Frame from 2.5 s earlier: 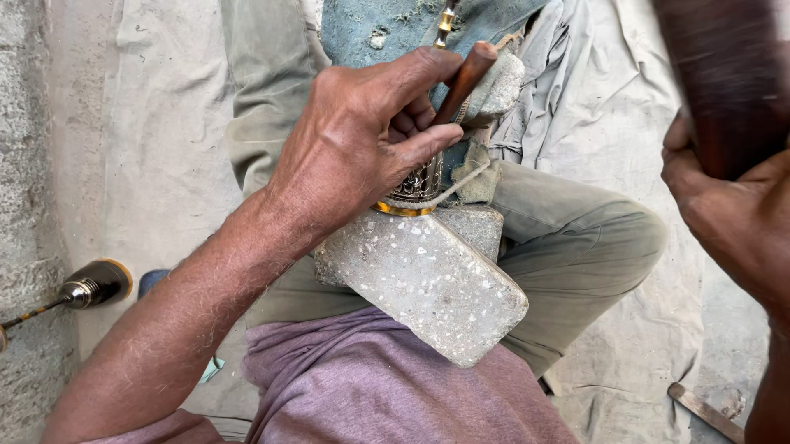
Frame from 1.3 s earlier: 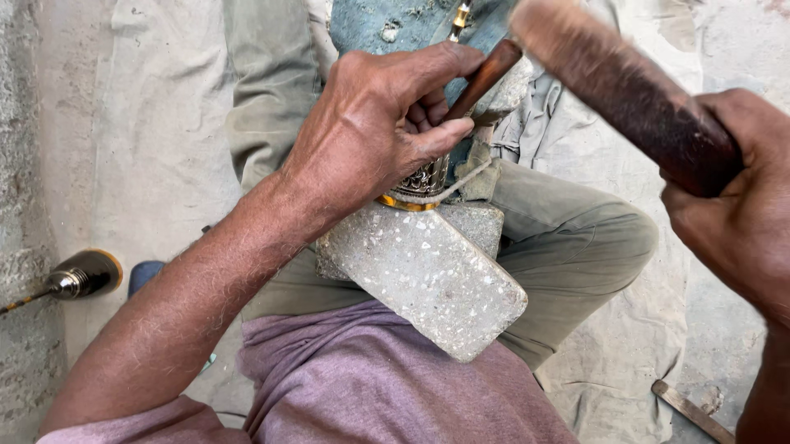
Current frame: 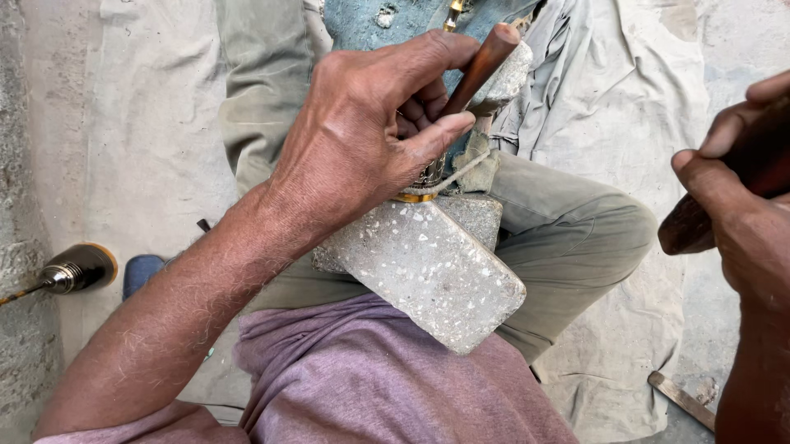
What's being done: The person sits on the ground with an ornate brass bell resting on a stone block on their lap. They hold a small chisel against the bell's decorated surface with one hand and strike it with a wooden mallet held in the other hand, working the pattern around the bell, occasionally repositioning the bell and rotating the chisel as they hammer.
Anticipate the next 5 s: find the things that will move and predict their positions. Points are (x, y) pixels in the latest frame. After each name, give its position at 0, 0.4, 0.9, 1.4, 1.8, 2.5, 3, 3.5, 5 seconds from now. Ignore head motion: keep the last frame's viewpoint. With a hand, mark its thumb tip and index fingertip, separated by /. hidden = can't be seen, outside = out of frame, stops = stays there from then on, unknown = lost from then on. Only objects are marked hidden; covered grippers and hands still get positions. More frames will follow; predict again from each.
small chisel with reddish-brown handle: (475, 74) (464, 77) (479, 86) (491, 75) (470, 95) (449, 131) (431, 148) (426, 159) (361, 35)
dark wooden mallet stick: (747, 160) (652, 88) (711, 92) (694, 124) (677, 128) (646, 199) (590, 213) (561, 243) (697, 111)
left hand: (469, 125)/(486, 41) (458, 126)/(469, 56) (467, 132)/(484, 67) (482, 135)/(508, 55) (460, 141)/(474, 75) (435, 171)/(475, 100) (412, 178)/(443, 131) (406, 184)/(437, 142) (361, 99)/outside
right hand: (684, 153)/(730, 100) (659, 162)/(684, 125) (641, 163)/(672, 138) (614, 193)/(648, 161) (612, 207)/(662, 156) (593, 241)/(620, 184) (525, 280)/(559, 233) (528, 286)/(549, 271) (594, 169)/(626, 129)

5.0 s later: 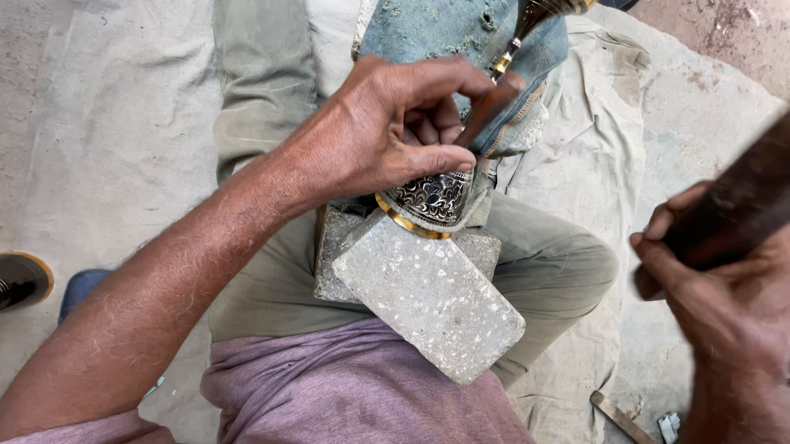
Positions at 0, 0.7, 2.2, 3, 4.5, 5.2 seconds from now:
small chisel with reddish-brown handle: (485, 113) (490, 105) (502, 103) (504, 106) (511, 201) (516, 195)
dark wooden mallet stick: (734, 210) (707, 105) (743, 126) (689, 114) (678, 282) (652, 239)
left hand: (466, 164)/(502, 85) (471, 157)/(503, 83) (481, 151)/(516, 79) (479, 152)/(520, 85) (493, 216)/(530, 184) (488, 224)/(531, 183)
right hand: (641, 241)/(673, 213) (677, 185)/(704, 143) (675, 191)/(684, 187) (666, 193)/(692, 151) (593, 288)/(620, 270) (593, 297)/(620, 284)

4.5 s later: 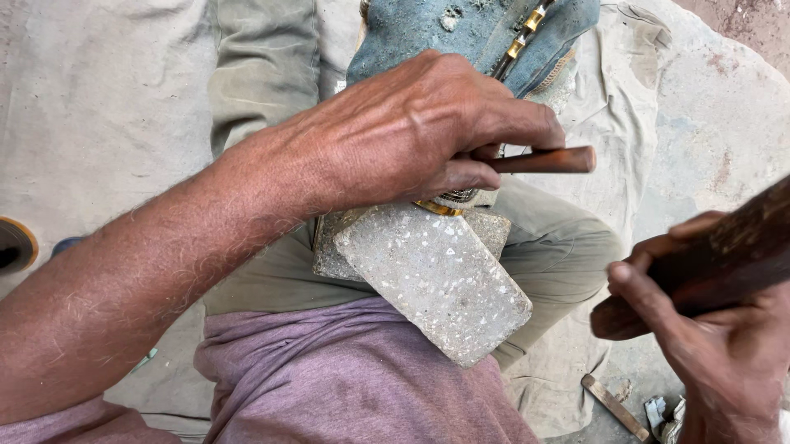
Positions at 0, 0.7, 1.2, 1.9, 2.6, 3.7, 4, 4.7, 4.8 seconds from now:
small chisel with reddish-brown handle: (536, 162) (542, 155) (543, 149) (539, 144) (534, 140) (530, 144) (519, 153) (520, 184) (536, 126)
dark wooden mallet stick: (716, 261) (686, 214) (672, 210) (672, 210) (743, 205) (714, 198) (751, 276) (603, 240) (648, 248)
left hand: (513, 180)/(562, 140) (506, 190)/(561, 139) (509, 181)/(569, 139) (505, 179)/(559, 126) (498, 176)/(558, 111) (494, 178)/(546, 118) (490, 178)/(539, 132) (494, 200)/(569, 148) (515, 174)/(601, 104)
right hand: (616, 267)/(648, 248) (614, 278)/(646, 264) (620, 275)/(659, 268) (639, 271)/(670, 265) (646, 265)/(665, 267) (630, 271)/(672, 251) (637, 257)/(669, 254) (570, 282)/(594, 277) (561, 285)/(589, 271)

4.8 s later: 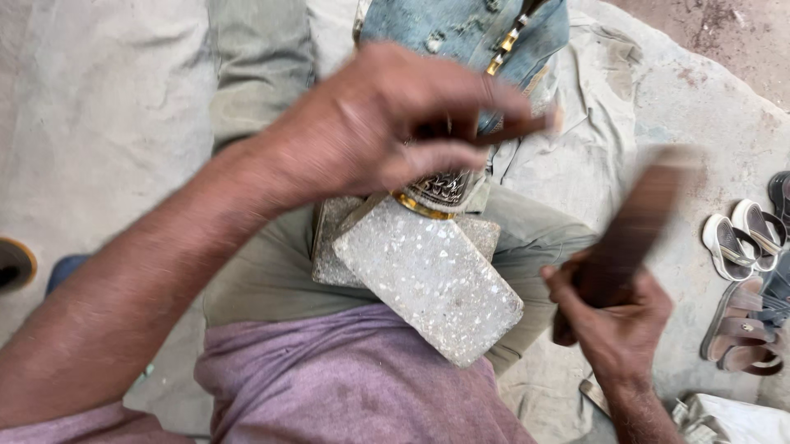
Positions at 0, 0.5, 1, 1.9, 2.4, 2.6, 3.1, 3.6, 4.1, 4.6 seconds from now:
small chisel with reddish-brown handle: (509, 130) (480, 67) (505, 81) (641, 157) outside (367, 223) (281, 282) (651, 253) outside (620, 44)
dark wooden mallet stick: (623, 241) (712, 211) (739, 150) (535, 273) (482, 305) (483, 306) (551, 263) (566, 262) (545, 236) (538, 230)
ornate black and brass bell-shaped goblet: (441, 183) (441, 183) (441, 183) (441, 183) (441, 183) (441, 183) (441, 183) (441, 183) (441, 183) (520, 134)
left hand: (495, 171)/(558, 109) (465, 122)/(476, 61) (474, 133)/(504, 64) unknown
right hand: (549, 279)/(573, 265) (648, 246)/(694, 171) (680, 161)/(706, 152) (472, 244)/(473, 220) (469, 241)/(465, 212) (478, 245)/(480, 213) (572, 256)/(557, 238) (588, 245)/(562, 218) (560, 218)/(532, 205) (551, 215)/(518, 202)

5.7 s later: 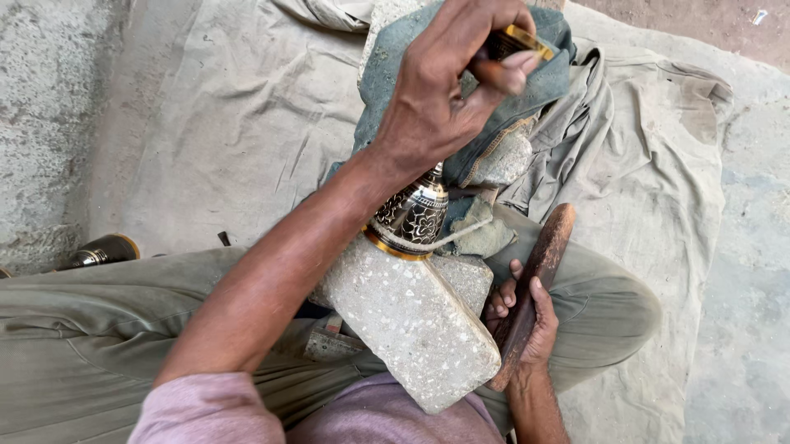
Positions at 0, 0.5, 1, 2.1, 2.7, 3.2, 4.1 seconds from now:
small chisel with reddish-brown handle: (491, 74) (370, 285) (363, 267) (499, 181) (506, 198) (507, 193) (509, 200)
dark wooden mallet stick: (532, 296) (530, 293) (526, 295) (569, 279) (601, 274) (636, 258) (656, 274)
ornate black and brass bell-shaped goblet: (420, 197) (412, 239) stops
left hand: (543, 63)/(536, 16) (401, 269)/(407, 238) (394, 265)/(405, 254) (475, 202)/(510, 165) (492, 216)/(497, 182) (481, 222)/(498, 181) (476, 234)/(513, 186)
right hand: (538, 280)/(513, 265) (533, 278)/(506, 261) (531, 282)/(505, 264) (517, 319)/(537, 286) (544, 314)/(574, 287) (567, 301)/(590, 277) (556, 311)/(571, 299)

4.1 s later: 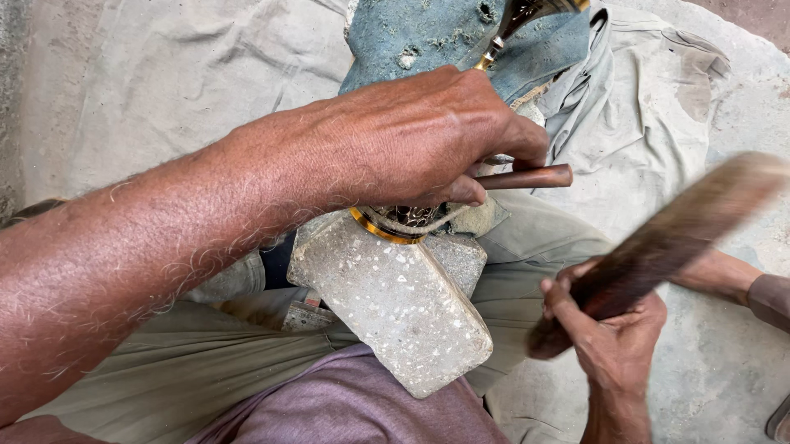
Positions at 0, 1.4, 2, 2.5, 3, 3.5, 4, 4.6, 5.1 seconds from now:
small chisel with reddish-brown handle: (518, 180) (516, 191) (517, 196) (521, 188) (517, 193) (516, 150) (522, 171) (477, 167) (564, 241)
dark wooden mallet stick: (648, 257) (617, 281) (594, 279) (644, 317) (616, 289) (601, 251) (669, 216) (568, 205) hidden
left hand: (480, 216)/(524, 165) (475, 216)/(546, 168) (463, 212)/(531, 174) (475, 216)/(538, 171) (464, 208)/(513, 179) (520, 150)/(501, 135) (532, 171)/(496, 160) (449, 197)/(456, 174) (559, 270)/(550, 218)
right hand: (545, 290)/(561, 279) (536, 288)/(556, 287) (531, 298)/(550, 293) (534, 300)/(564, 293) (538, 291)/(563, 288) (549, 279)/(581, 249) (567, 278)/(600, 246) (553, 288)/(597, 246) (534, 362)/(552, 324)

